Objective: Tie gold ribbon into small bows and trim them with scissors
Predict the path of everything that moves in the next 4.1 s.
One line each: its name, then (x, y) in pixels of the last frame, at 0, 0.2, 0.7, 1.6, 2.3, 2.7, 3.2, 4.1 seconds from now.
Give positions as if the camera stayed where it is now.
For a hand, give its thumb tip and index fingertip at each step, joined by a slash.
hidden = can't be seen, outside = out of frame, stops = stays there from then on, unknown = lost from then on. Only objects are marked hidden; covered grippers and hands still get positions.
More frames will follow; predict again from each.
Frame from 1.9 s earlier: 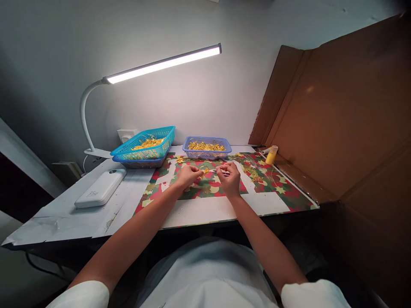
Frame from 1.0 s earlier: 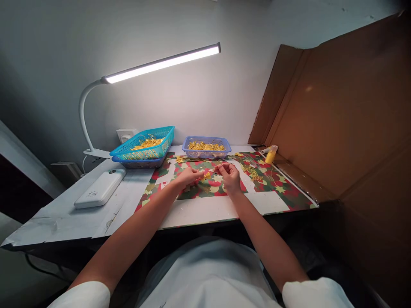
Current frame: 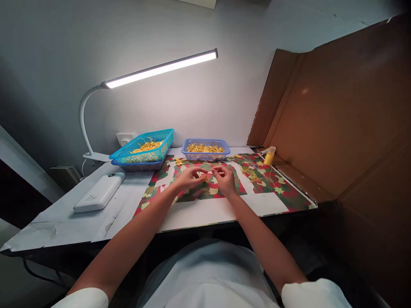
left hand: (208, 178)/(208, 176) (210, 176)/(209, 178) (208, 173)/(206, 170) (210, 177)/(209, 174) (208, 182)/(205, 184) (207, 182)/(205, 182) (208, 178)/(204, 176) (201, 163)/(199, 165)
right hand: (212, 169)/(211, 171) (212, 169)/(211, 172) (209, 172)/(208, 175) (208, 174)/(207, 178) (207, 179)/(206, 181) (208, 178)/(209, 181) (209, 176)/(208, 178) (202, 185)/(203, 182)

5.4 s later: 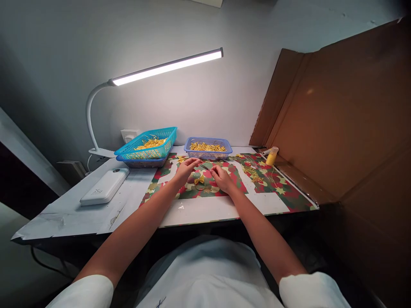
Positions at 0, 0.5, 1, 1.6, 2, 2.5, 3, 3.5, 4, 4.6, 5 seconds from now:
left hand: (201, 160)/(200, 163) (202, 162)/(201, 164) (200, 161)/(199, 162) (208, 169)/(206, 171) (206, 165)/(204, 166) (207, 168)/(206, 167) (210, 167)/(209, 168) (203, 164)/(202, 164) (198, 162)/(198, 163) (196, 162)/(196, 163) (195, 162)/(195, 164)
right hand: (211, 170)/(212, 173) (208, 170)/(210, 174) (218, 170)/(219, 172) (206, 171)/(206, 173) (222, 168)/(221, 165) (205, 169)/(203, 168) (215, 163)/(211, 162) (318, 179)/(315, 179) (313, 181)/(309, 182) (303, 169)/(303, 166) (205, 184)/(202, 184)

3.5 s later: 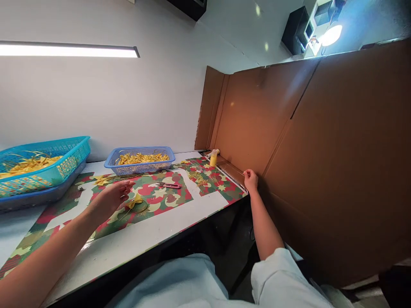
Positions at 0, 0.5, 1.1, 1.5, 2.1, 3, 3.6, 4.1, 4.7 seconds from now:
small gold ribbon bow: (134, 202) (134, 202) (134, 202) (135, 205) (138, 195) (143, 198) (143, 198) (141, 194) (137, 190)
left hand: (132, 183)/(132, 183) (126, 182)/(125, 183) (122, 182)/(124, 184) (120, 183)/(123, 184) (140, 203)/(145, 189) (143, 198)/(143, 199) (142, 198)/(141, 199) (138, 195)/(141, 191) (135, 186)/(131, 181)
right hand: (246, 172)/(244, 173) (243, 174)/(241, 176) (234, 167)/(234, 164) (139, 207)/(134, 208) (135, 193)/(134, 194) (141, 183)/(146, 180) (140, 185)/(147, 180) (136, 189)/(142, 184) (136, 189)/(143, 186)

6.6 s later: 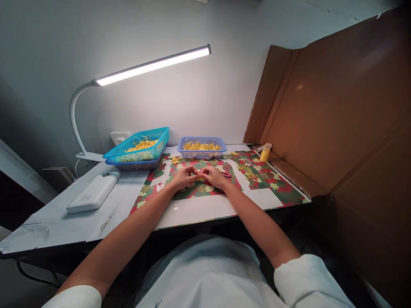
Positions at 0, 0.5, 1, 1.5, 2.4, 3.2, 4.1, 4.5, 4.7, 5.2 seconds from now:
left hand: (203, 176)/(197, 176) (201, 175)/(199, 175) (202, 174)/(200, 175) (202, 173)/(200, 176) (200, 171)/(199, 175) (200, 173)/(199, 175) (197, 178)/(197, 178) (192, 178)/(195, 177) stops

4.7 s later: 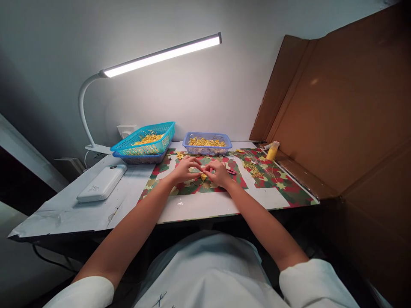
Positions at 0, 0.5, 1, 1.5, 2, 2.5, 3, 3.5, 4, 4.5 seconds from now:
left hand: (201, 174)/(202, 173) (198, 175)/(199, 174) (202, 175)/(202, 175) (200, 175)/(203, 172) (201, 175)/(200, 176) (201, 174)/(200, 174) (202, 174)/(201, 176) (203, 177)/(202, 178) (207, 172)/(205, 171) (210, 179)/(212, 173)
right hand: (204, 171)/(205, 174) (204, 170)/(206, 173) (204, 170)/(206, 174) (204, 170)/(206, 174) (206, 168)/(208, 171) (208, 165)/(210, 168) (212, 162)/(213, 165) stops

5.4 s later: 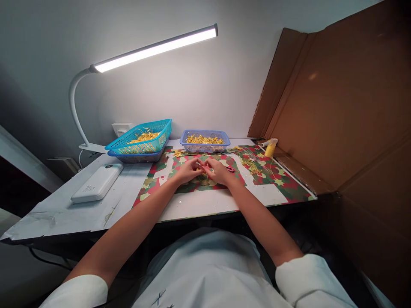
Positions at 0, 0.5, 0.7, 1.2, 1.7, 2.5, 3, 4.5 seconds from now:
left hand: (205, 171)/(203, 166) (202, 172)/(202, 169) (202, 170)/(202, 169) (202, 171)/(202, 169) (209, 172)/(210, 170) (206, 167)/(207, 159) stops
right hand: (206, 169)/(205, 170) (206, 169)/(206, 174) (205, 167)/(209, 171) (205, 165)/(210, 170) (214, 157)/(212, 157) (215, 161)/(221, 168) (212, 164)/(218, 170) (216, 163)/(219, 164)

